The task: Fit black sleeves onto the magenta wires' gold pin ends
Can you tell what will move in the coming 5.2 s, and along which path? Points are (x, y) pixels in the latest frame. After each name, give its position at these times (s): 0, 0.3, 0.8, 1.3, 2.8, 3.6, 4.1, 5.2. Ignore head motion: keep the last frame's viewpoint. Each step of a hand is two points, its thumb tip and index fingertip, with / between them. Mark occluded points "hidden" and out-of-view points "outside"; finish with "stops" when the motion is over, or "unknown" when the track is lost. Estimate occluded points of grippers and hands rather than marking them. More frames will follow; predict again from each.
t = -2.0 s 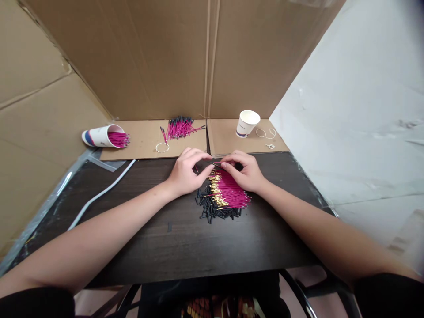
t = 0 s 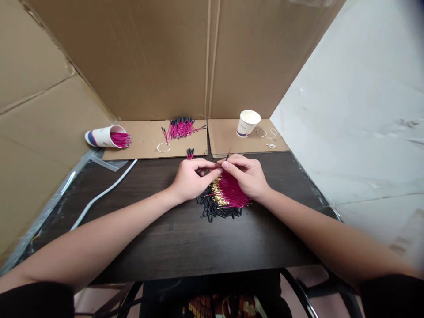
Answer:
magenta wire with gold pin: (224, 163) (223, 163) (225, 165) (217, 152) (237, 149) (234, 151) (234, 151) (221, 166)
small black sleeve: (227, 156) (227, 158) hidden hidden (220, 184) (220, 184) (220, 184) hidden
left hand: (222, 172)/(221, 170) (224, 173)/(222, 175) (219, 177)/(218, 180) (214, 165)/(212, 168) (201, 183)/(201, 182) (203, 181)/(199, 179) (200, 181)/(199, 181) (210, 168)/(209, 170)
right hand: (222, 165)/(218, 165) (221, 165)/(218, 165) (230, 155)/(228, 158) (218, 183)/(225, 184) (234, 148)/(231, 154) (232, 150)/(229, 156) (231, 151)/(229, 157) (227, 165)/(223, 169)

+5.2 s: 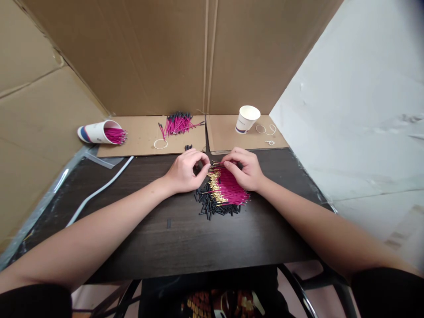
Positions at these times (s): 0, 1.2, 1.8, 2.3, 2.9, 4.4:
magenta wire with gold pin: (219, 163) (218, 165) (219, 164) (219, 164) (226, 155) (223, 158)
small black sleeve: (210, 164) (214, 165) (215, 165) (215, 165) (219, 173) (221, 182)
left hand: (209, 165)/(207, 167) (212, 168)/(212, 168) (213, 168)/(213, 167) (213, 167)/(213, 168) (218, 173)/(220, 173) (211, 177)/(207, 179)
right hand: (225, 162)/(221, 166) (222, 165)/(219, 167) (223, 165)/(219, 166) (223, 165)/(219, 167) (228, 155)/(226, 158) (225, 159)/(223, 161)

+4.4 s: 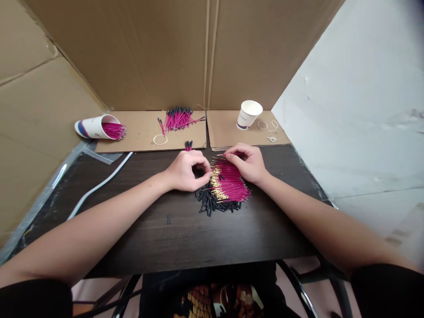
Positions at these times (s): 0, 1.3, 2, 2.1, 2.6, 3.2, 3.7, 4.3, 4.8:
magenta wire with gold pin: (224, 155) (218, 159) (218, 159) (218, 159) (218, 160) (225, 155) (220, 155) (192, 156) (190, 154)
small black sleeve: (211, 171) (214, 159) (215, 159) (215, 159) (216, 160) (229, 145) (227, 146) (189, 144) (188, 144)
left hand: (211, 173)/(207, 175) (212, 161)/(212, 161) (213, 162)/(213, 162) (213, 162)/(213, 162) (213, 163)/(213, 160) (217, 164)/(216, 163) (215, 165)/(212, 169) (188, 153)/(182, 160) (190, 157)/(183, 163)
right hand: (226, 155)/(224, 158) (223, 159)/(220, 164) (222, 159)/(219, 165) (222, 160)/(219, 165) (222, 160)/(219, 162) (223, 157)/(221, 158) (220, 160)/(219, 160) (227, 154)/(226, 156) (226, 161)/(229, 161)

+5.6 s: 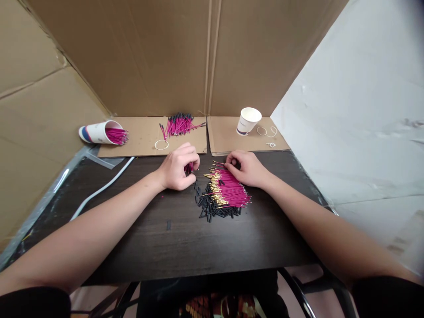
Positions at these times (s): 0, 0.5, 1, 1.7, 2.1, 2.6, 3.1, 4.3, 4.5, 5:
left hand: (191, 175)/(192, 172) (193, 180)/(196, 178) (201, 185)/(202, 184) (203, 189)/(203, 189) (212, 177)/(210, 178) (212, 166)/(217, 165) (213, 170)/(217, 170) stops
right hand: (227, 165)/(229, 167) (230, 166)/(231, 168) (227, 167)/(229, 168) (228, 167)/(229, 170) (228, 167)/(229, 169) (229, 168)/(230, 171) (229, 170)/(228, 172) (225, 175)/(225, 178) (224, 176)/(221, 176) (224, 172)/(224, 175)

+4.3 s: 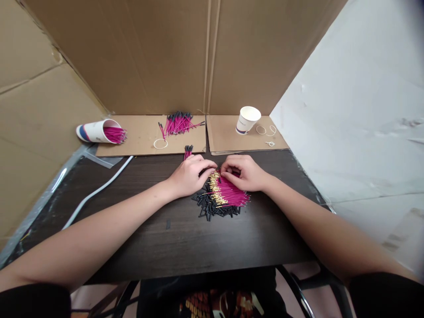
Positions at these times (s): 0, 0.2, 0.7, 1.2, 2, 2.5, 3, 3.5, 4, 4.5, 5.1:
magenta wire with gold pin: hidden hidden (221, 170) (223, 163) (223, 165) (221, 166) (219, 168) (219, 167) (219, 167) (218, 167) (223, 160)
small black sleeve: (217, 169) (217, 169) (216, 168) (217, 163) (216, 165) (218, 166) (217, 168) (217, 167) (217, 167) (217, 167) (223, 159)
right hand: (225, 174)/(224, 177) (223, 175)/(221, 176) (223, 171)/(223, 175) (225, 163)/(224, 165) (224, 164)/(224, 167) (223, 167)/(223, 170) (221, 168)/(221, 170) (222, 167)/(220, 171) (221, 167)/(220, 171) (220, 168)/(220, 171) (223, 161)/(224, 163)

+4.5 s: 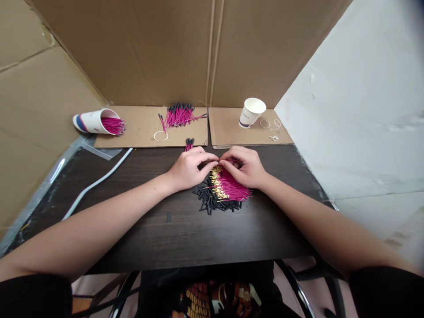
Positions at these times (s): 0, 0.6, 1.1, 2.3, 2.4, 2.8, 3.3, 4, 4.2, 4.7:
magenta wire with gold pin: (220, 161) (225, 154) (226, 156) (193, 151) (193, 151) (193, 152) (195, 154) hidden hidden hidden
small black sleeve: (219, 161) (225, 153) (231, 145) (192, 141) (192, 141) (193, 142) (192, 142) hidden hidden hidden
left hand: (216, 163)/(218, 160) (216, 162)/(216, 160) (217, 164)/(217, 164) (192, 153)/(186, 158) (192, 153)/(185, 157) (194, 153)/(186, 157) (192, 148)/(186, 155) (206, 181)/(200, 182) (203, 181)/(201, 182) (203, 184)/(209, 182)
right hand: (222, 162)/(221, 165) (225, 154)/(226, 157) (225, 153)/(228, 157) (226, 155)/(227, 152) (226, 157)/(227, 154) (226, 162)/(227, 161) (228, 167)/(229, 167) (226, 165)/(228, 168) stops

